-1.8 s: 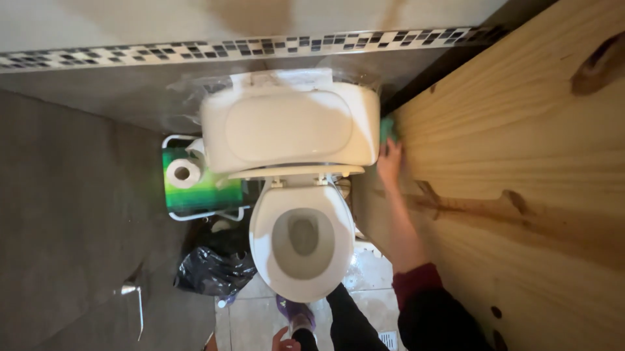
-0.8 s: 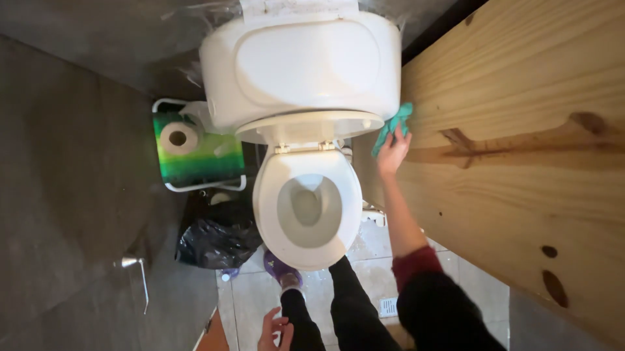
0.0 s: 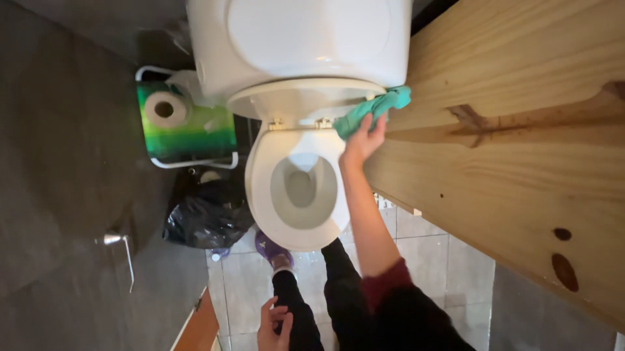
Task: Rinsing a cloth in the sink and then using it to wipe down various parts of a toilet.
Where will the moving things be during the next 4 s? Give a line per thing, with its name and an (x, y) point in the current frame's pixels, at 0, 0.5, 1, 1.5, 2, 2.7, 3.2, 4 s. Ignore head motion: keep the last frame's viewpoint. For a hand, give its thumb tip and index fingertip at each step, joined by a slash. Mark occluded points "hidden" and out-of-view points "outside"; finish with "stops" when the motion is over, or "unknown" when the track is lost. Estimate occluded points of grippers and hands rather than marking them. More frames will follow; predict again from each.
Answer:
green cleaning cloth: (372, 108) (374, 106) (359, 101) (379, 108) (373, 101) (222, 101) (242, 97) (355, 167)
left hand: (291, 317)/(276, 300) (281, 324)/(264, 307) (280, 326)/(263, 308) (281, 324)/(263, 304) (280, 328)/(264, 309) (269, 337)/(250, 319) (258, 344)/(239, 326) (277, 335)/(266, 320)
right hand: (371, 116)/(380, 106) (373, 103)/(376, 93) (371, 95)/(366, 86) (377, 103)/(378, 92) (379, 98)/(376, 88) (244, 92)/(232, 85) (256, 88)/(241, 79) (348, 180)/(351, 165)

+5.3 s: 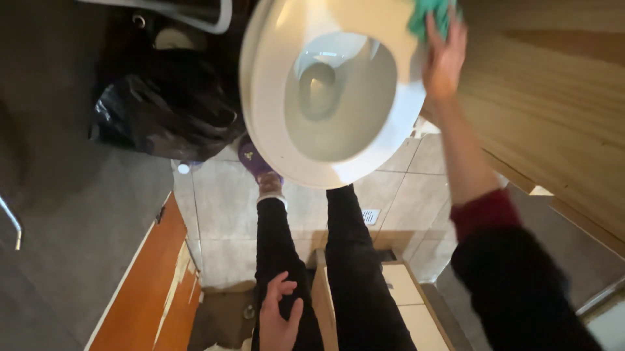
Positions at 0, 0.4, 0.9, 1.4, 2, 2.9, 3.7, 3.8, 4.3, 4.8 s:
green cleaning cloth: (431, 16) (369, 147) (236, 103) (419, 44) (338, 171) hidden outside outside outside outside
white toilet seat: (338, 90) (338, 90) (338, 90) (338, 90) (338, 90) (408, 40) outside outside outside outside
left hand: (299, 297)/(285, 273) (297, 299)/(283, 274) (283, 302)/(266, 278) (288, 305)/(272, 278) (293, 303)/(278, 278) (538, 198)/(613, 164) unknown
right hand: (437, 57)/(426, 18) (391, 172)/(377, 154) (262, 125)/(250, 109) (417, 93)/(415, 56) (332, 166)/(324, 167) unknown

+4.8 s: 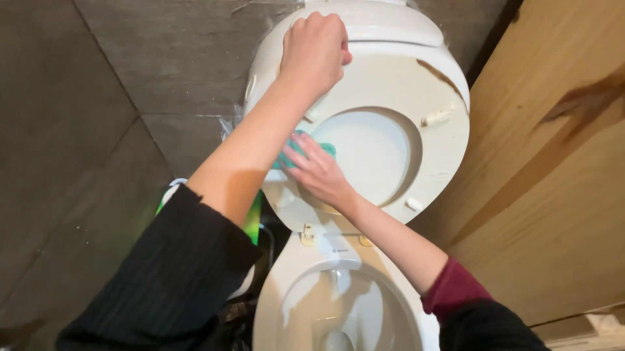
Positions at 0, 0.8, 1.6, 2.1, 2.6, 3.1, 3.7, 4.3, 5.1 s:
green cleaning cloth: (301, 151) (300, 168) (309, 78) (299, 72) (330, 59) (404, 65) (366, 78) (435, 135) (336, 181)
left hand: (342, 55)/(340, 52) (343, 66)/(343, 57) (252, 326)/(243, 305) (263, 287)/(244, 263) (284, 290)/(268, 268) (318, 270)/(303, 245) (316, 248)/(302, 222) (303, 252)/(291, 227) (299, 252)/(284, 227)
right hand: (301, 173)/(286, 159) (300, 192)/(288, 183) (327, 118)/(315, 103) (331, 115)/(326, 80) (340, 118)/(335, 89) (402, 114)/(393, 79) (382, 127)/(361, 100) (452, 168)/(440, 151) (346, 198)/(332, 191)

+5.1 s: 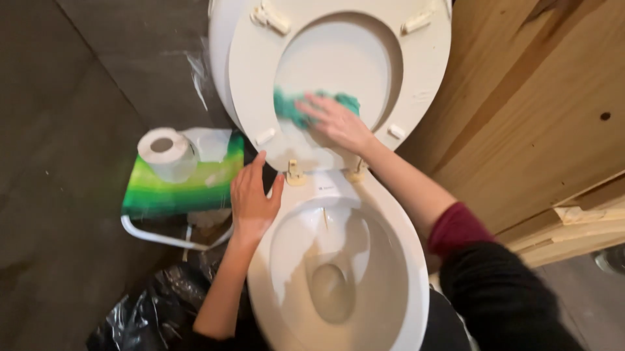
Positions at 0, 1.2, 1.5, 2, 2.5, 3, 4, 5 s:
green cleaning cloth: (312, 107) (381, 88) (325, 48) (334, 122) (308, 156) (349, 161) (332, 180) (317, 187)
left hand: (280, 176)/(262, 153) (272, 177)/(250, 152) (245, 170)/(229, 149) (253, 173)/(234, 148) (250, 172)/(236, 153) (246, 176)/(231, 156) (248, 183)/(233, 159) (261, 180)/(247, 155)
right hand: (324, 125)/(310, 118) (357, 105)/(385, 80) (335, 72)/(322, 30) (342, 137)/(327, 134) (317, 178)/(307, 174) (354, 173)/(340, 169) (325, 184)/(321, 170) (321, 193)/(303, 176)

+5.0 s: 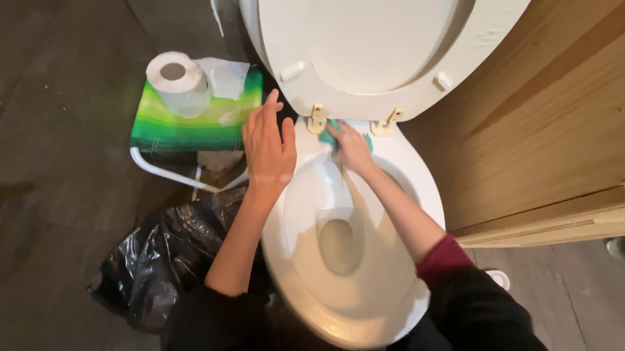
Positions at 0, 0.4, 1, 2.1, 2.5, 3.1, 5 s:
green cleaning cloth: (340, 138) (341, 139) (385, 136) (390, 156) (344, 136) (318, 134) hidden
left hand: (288, 122)/(275, 91) (298, 121)/(282, 88) (292, 122)/(279, 94) (311, 135)/(302, 111) (278, 127)/(268, 102) (270, 125)/(260, 103) (300, 140)/(298, 128)
right hand: (343, 146)/(327, 126) (339, 154)/(327, 110) (391, 152)/(380, 132) (395, 156)/(387, 133) (353, 147)/(348, 124) (286, 120)/(291, 110) unknown

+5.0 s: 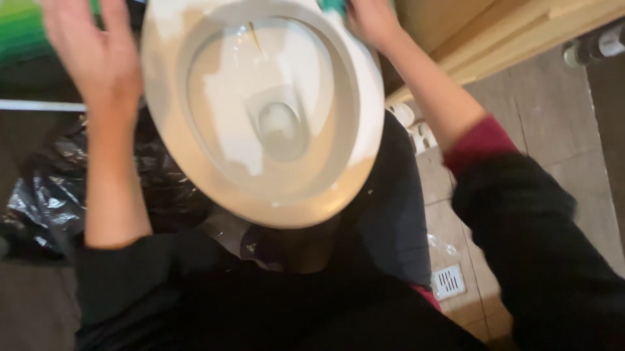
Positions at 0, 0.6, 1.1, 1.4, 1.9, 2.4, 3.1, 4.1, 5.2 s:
green cleaning cloth: hidden (311, 180) (161, 60) (177, 99) (348, 53) (395, 18) (419, 37) (147, 0) hidden
white toilet seat: outside outside outside outside outside outside (246, 122) (199, 131) (199, 131)
left hand: (108, 8)/outside outside outside outside unknown

